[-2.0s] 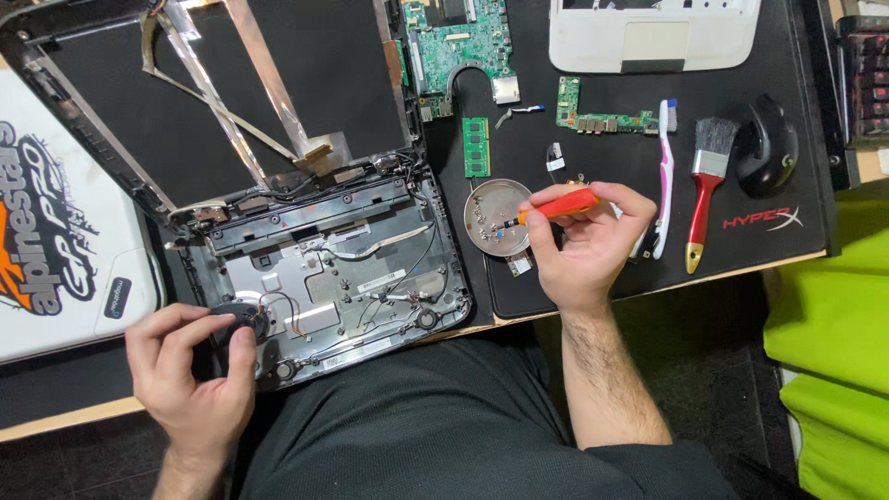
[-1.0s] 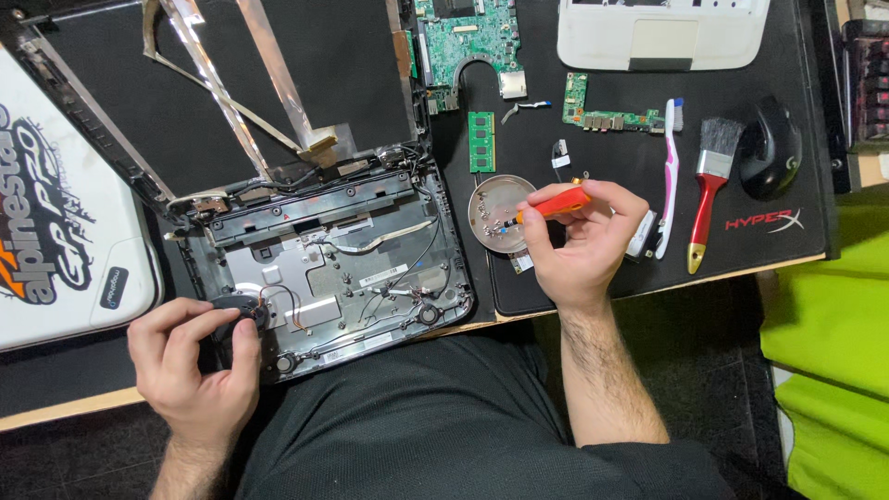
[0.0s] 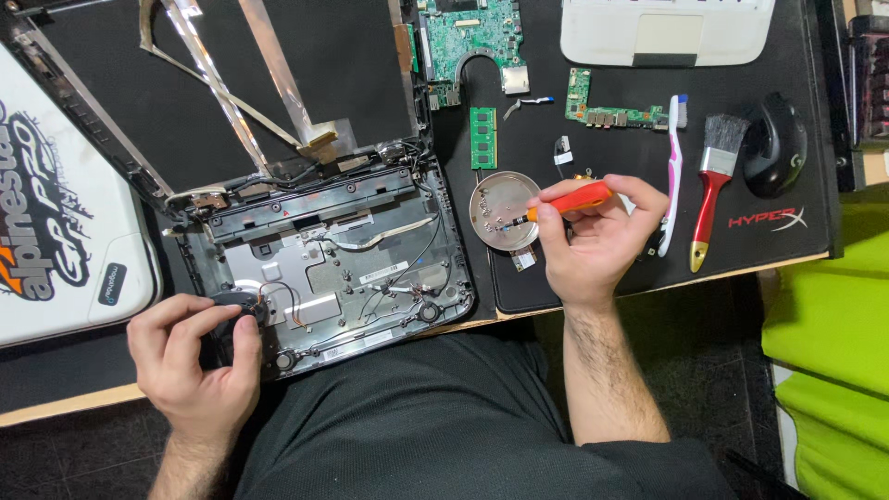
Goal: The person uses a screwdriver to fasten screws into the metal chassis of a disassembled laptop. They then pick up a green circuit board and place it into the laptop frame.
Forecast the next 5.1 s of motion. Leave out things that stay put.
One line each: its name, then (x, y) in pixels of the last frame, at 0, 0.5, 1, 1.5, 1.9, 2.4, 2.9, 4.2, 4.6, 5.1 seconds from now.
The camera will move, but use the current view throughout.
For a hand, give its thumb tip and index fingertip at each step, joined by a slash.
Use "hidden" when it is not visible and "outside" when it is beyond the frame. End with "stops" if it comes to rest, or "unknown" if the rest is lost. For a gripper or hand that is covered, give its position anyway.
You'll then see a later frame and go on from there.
orange-handled screwdriver: (567, 203) (577, 198) (571, 187) (570, 188) (580, 189) (388, 216) (366, 219) (361, 242) (360, 243) (350, 251)
left hand: (241, 310)/(230, 309) (241, 311)/(231, 310) (242, 311)/(233, 310) (244, 311)/(233, 310) (244, 310)/(232, 310) (276, 313)/(253, 302) (330, 284)/(316, 281) (334, 283)/(317, 273) (323, 278)/(314, 279) (324, 279)/(316, 280)
right hand: (545, 202)/(606, 186) (555, 196)/(617, 185) (547, 186)/(609, 173) (550, 188)/(605, 173) (560, 187)/(622, 177) (371, 231)/(409, 182) (350, 239)/(382, 175) (342, 261)/(383, 213) (341, 261)/(381, 212) (337, 274)/(370, 231)

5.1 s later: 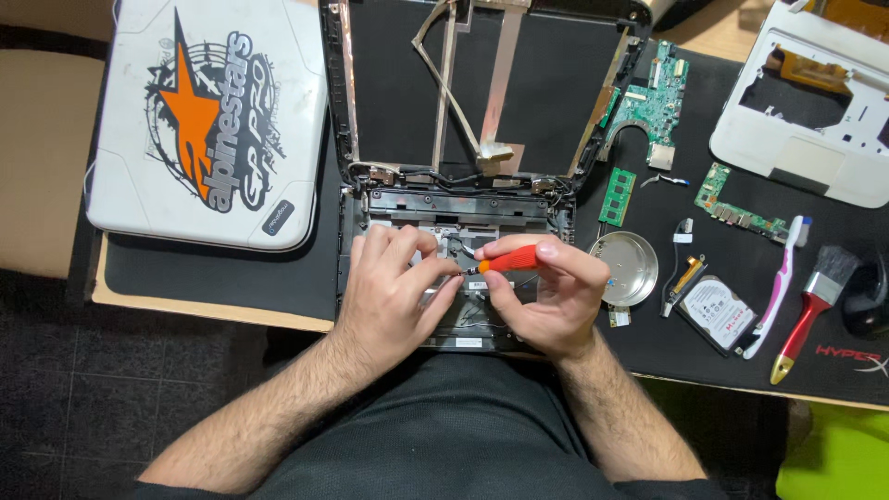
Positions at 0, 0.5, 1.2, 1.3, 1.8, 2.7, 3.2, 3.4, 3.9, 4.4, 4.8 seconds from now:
orange-handled screwdriver: (510, 260) (514, 256) (358, 272) (358, 275) (354, 274) (351, 280) (350, 281) (350, 279) (377, 264) (376, 263) (368, 273)
left hand: (456, 276)/(452, 274) (342, 278)/(348, 274) (338, 333)/(346, 307) (339, 333)/(347, 307) (343, 330)/(349, 306) (341, 330)/(350, 304) (340, 330)/(349, 304) (339, 330)/(348, 303) (344, 330)/(349, 301) (349, 335)/(351, 301) (345, 343)/(349, 307)
right hand: (484, 276)/(542, 249) (490, 271)/(553, 242) (351, 286)/(363, 245) (351, 288)/(360, 248) (346, 284)/(352, 248) (345, 294)/(351, 265) (345, 294)/(349, 265) (348, 291)/(351, 261) (366, 280)/(389, 242) (366, 277)/(392, 238) (360, 287)/(376, 247)

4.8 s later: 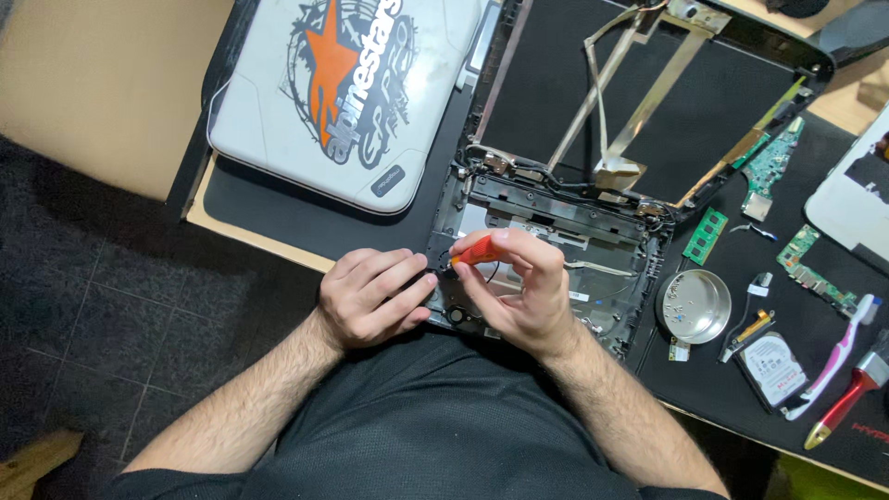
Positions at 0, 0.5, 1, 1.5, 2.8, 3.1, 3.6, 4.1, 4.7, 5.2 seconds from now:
orange-handled screwdriver: (476, 253) (464, 258) (452, 265) (441, 270) (446, 274) (450, 274) (442, 279) (445, 279) (447, 272) (454, 279)
right hand: (459, 265)/(498, 229) (446, 271)/(474, 243) (439, 271)/(458, 255) (435, 275)/(440, 267) (435, 276)/(442, 275) (435, 282)/(453, 273) (437, 278)/(443, 280) (439, 281)/(440, 281) (439, 278)/(437, 272) (445, 278)/(445, 280)

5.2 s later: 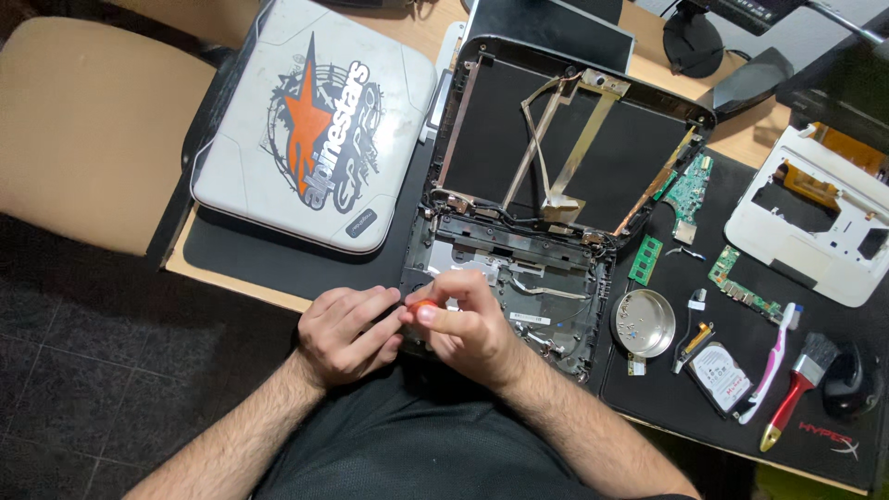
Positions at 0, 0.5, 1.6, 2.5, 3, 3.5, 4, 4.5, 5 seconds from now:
orange-handled screwdriver: (422, 308) (409, 303) (421, 307) (413, 299) (413, 302) (418, 304) (416, 305) (421, 304) (404, 307)

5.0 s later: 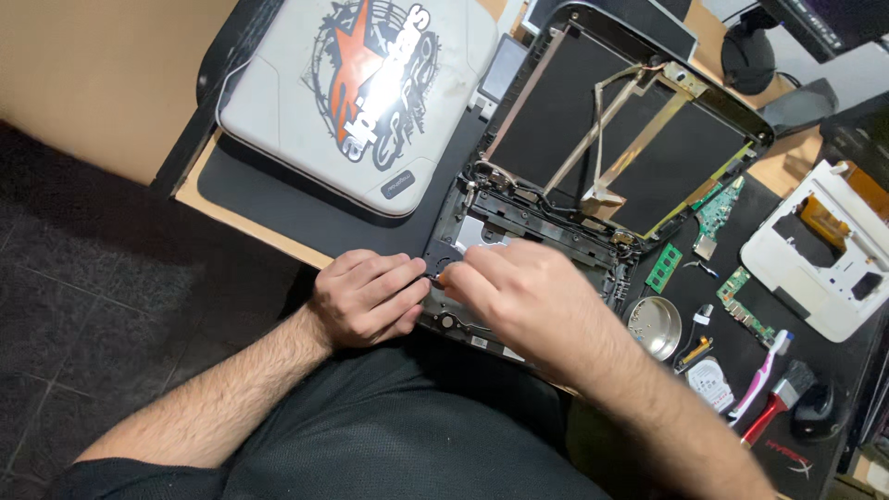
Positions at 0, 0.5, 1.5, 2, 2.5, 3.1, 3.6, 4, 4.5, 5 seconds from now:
orange-handled screwdriver: (440, 279) (435, 277) hidden hidden hidden hidden (434, 278) (429, 277) (428, 280) (498, 323)
right hand: (452, 278)/(466, 282) (438, 284)/(492, 291) (452, 289)/(456, 284) (446, 291)/(454, 283) (447, 278)/(454, 276) (448, 279)/(460, 283) (452, 274)/(465, 287) (441, 279)/(458, 290) (448, 279)/(457, 291) (452, 285)/(460, 282)

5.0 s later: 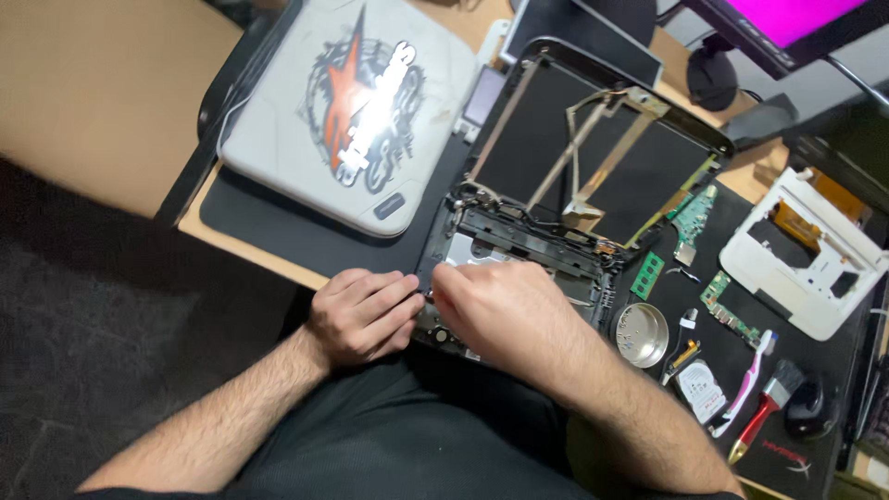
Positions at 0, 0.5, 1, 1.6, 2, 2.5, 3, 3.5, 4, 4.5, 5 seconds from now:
orange-handled screwdriver: (488, 334) (554, 371) (611, 363) (653, 373) (635, 378) (598, 307) (569, 286) (557, 290) (559, 290) (573, 288) (529, 251)
left hand: (415, 324)/(423, 297) (421, 319)/(431, 298) (447, 300)/(442, 289) (446, 272)/(449, 272) (447, 271)/(446, 272) (427, 264)/(449, 264) (425, 263)/(447, 263) (426, 264)/(448, 264) (419, 263)/(443, 260) (417, 273)/(444, 268) (419, 287)/(436, 283)
right hand: (443, 299)/(450, 296) (534, 376)/(544, 366) (590, 356)/(619, 361) (611, 349)/(624, 356) (593, 348)/(578, 353) (556, 303)/(567, 302) (541, 281)/(550, 283) (532, 288)/(539, 287) (531, 287)/(539, 285) (541, 285)/(551, 285) (499, 265)/(519, 234)

